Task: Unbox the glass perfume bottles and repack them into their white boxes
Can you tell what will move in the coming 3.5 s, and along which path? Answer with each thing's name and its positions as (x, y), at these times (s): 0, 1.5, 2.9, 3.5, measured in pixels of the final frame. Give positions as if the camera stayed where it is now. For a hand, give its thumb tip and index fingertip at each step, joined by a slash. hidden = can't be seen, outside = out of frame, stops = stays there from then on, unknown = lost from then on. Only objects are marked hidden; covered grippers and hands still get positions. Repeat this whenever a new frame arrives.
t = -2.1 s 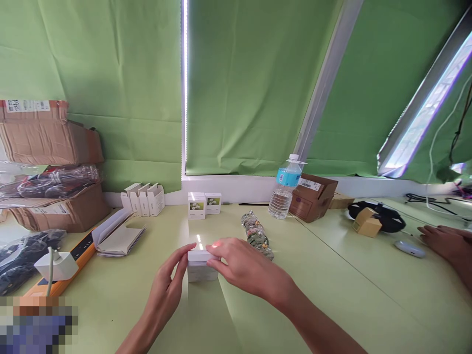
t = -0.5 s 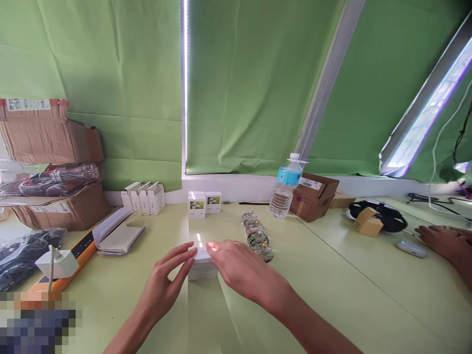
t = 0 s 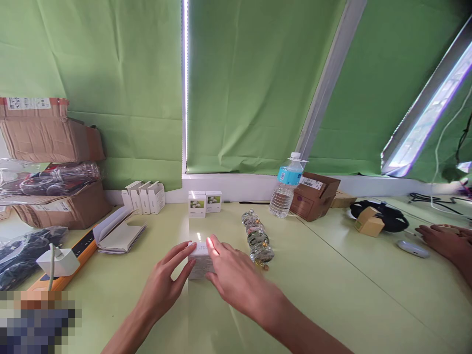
white perfume box: (201, 261) (216, 214) (215, 207) (215, 207)
white perfume box: (157, 199) (157, 199) (151, 195) (152, 217)
left hand: (192, 264)/(198, 246) (187, 255)/(188, 268) (180, 247)/(183, 262) (165, 245)/(165, 240)
right hand: (211, 270)/(206, 246) (213, 211)/(215, 206) (146, 208)/(149, 199) (160, 218)/(154, 218)

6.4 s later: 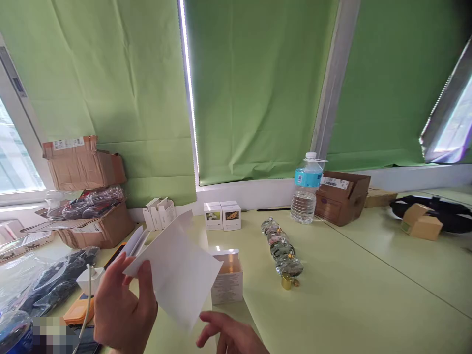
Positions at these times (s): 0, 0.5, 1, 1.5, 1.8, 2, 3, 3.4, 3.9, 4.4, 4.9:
white perfume box: (227, 278) (227, 278) (227, 278) (229, 292) stops
white cardboard insert: (177, 269) (239, 291) (246, 269) (237, 257) (214, 253) (211, 253) (219, 258) stops
left hand: (148, 260)/(129, 250) (235, 341)/(248, 315) (205, 282)/(200, 258) (215, 287)/(213, 267) (217, 286)/(209, 268) stops
right hand: outside/(195, 324) (241, 282)/(237, 284) (259, 262)/(261, 261) (247, 254)/(249, 249) (224, 251)/(224, 244) (217, 252)/(222, 246) (225, 261)/(230, 255) (231, 257)/(232, 250) (232, 262)/(234, 250) (234, 260)/(235, 249) (234, 265)/(235, 251)

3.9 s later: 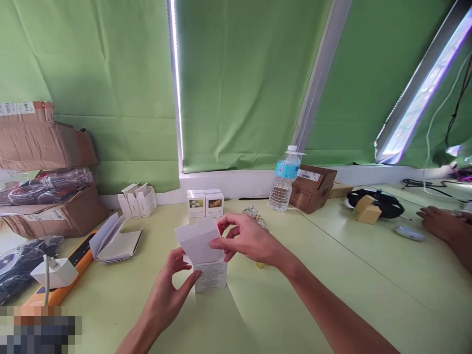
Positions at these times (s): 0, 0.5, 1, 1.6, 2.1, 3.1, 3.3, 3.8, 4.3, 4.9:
white perfume box: (210, 273) (210, 273) (210, 273) (211, 272) (207, 272) (193, 242) stops
round glass perfume bottle: (268, 249) (268, 249) (268, 249) (268, 249) (268, 249) (268, 249) (269, 248) (246, 266) (226, 279) (223, 281)
left hand: (196, 271)/(190, 252) (197, 270)/(190, 252) (196, 269)/(189, 252) (198, 270)/(189, 254) (198, 272)/(188, 252) (189, 260)/(187, 249) (191, 259)/(182, 242) (214, 288)/(216, 265) (218, 289)/(219, 272) (217, 288)/(219, 271)
right hand: (213, 246)/(216, 234) (216, 244)/(217, 234) (216, 248)/(217, 236) (220, 238)/(219, 242) (217, 256)/(226, 275) (280, 253)/(273, 240) (274, 250)/(267, 240) (250, 266)/(240, 255) (273, 258)/(269, 258) (235, 263)/(226, 257)

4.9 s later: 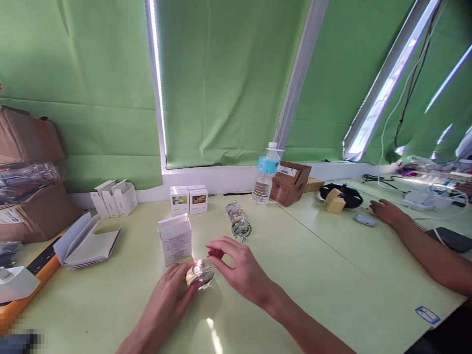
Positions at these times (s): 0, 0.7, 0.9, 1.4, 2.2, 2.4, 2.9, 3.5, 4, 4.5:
gold perfume cap: (243, 257) (243, 257) (243, 257) (243, 257) (243, 257) (243, 258) (213, 254) (199, 265) stops
left hand: (198, 282)/(200, 265) (199, 283)/(201, 265) (198, 283)/(200, 267) (199, 283)/(201, 264) (197, 282)/(199, 263) (197, 284)/(200, 264) (198, 282)/(200, 265) (197, 282)/(200, 263) (194, 284)/(192, 259) (169, 244)/(166, 226)
right hand: (214, 256)/(206, 251) (202, 264)/(199, 272) (203, 265)/(198, 270) (206, 263)/(202, 273) (231, 240)/(225, 242) (243, 260)/(237, 255) (207, 258)/(201, 248) (200, 271)/(188, 250) (205, 277)/(201, 241) (201, 284)/(205, 275)

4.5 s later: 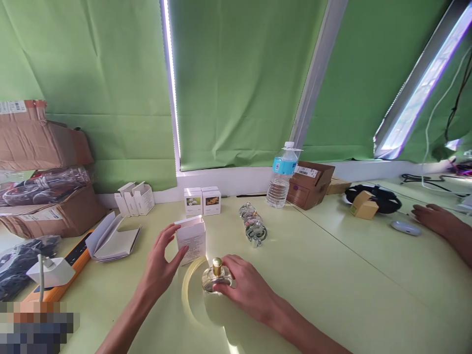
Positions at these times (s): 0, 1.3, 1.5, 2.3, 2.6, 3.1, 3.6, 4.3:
white perfume box: (192, 240) (212, 269) (213, 271) (216, 269) (214, 265) (216, 273) (216, 275) (216, 281)
round glass perfume bottle: (218, 279) (216, 272) (216, 273) (215, 273) (213, 267) (215, 274) hidden hidden
gold perfume cap: (217, 265) (229, 277) (228, 280) (216, 271) (213, 266) (215, 272) hidden hidden
left hand: (185, 245)/(181, 227) (200, 280)/(208, 260) (200, 282)/(208, 262) (202, 284)/(214, 265) (199, 281)/(205, 263) (200, 284)/(212, 268) (203, 269)/(199, 256) (203, 280)/(211, 267)
right hand: (216, 286)/(220, 277) (231, 281)/(221, 269) (232, 282)/(221, 273) (226, 280)/(217, 267) (231, 278)/(220, 260) (235, 286)/(222, 275) (230, 278)/(230, 244) (232, 274)/(220, 264)

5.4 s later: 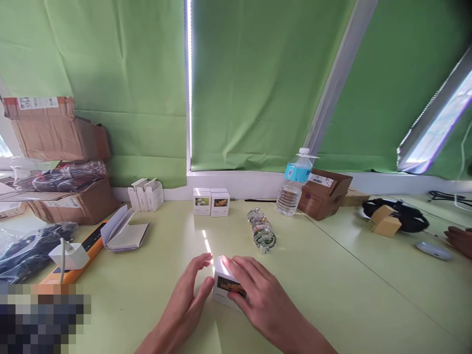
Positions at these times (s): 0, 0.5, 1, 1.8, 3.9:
white perfume box: (229, 283) (209, 236) (200, 205) stops
left hand: (211, 278)/(212, 258) (190, 253)/(197, 266) (196, 255)/(198, 273) (150, 231)/(161, 248) (139, 242)/(133, 234)
right hand: (233, 290)/(222, 260) (210, 241)/(201, 224) (202, 208)/(193, 199) (156, 214)/(153, 206) (198, 330)/(193, 332)

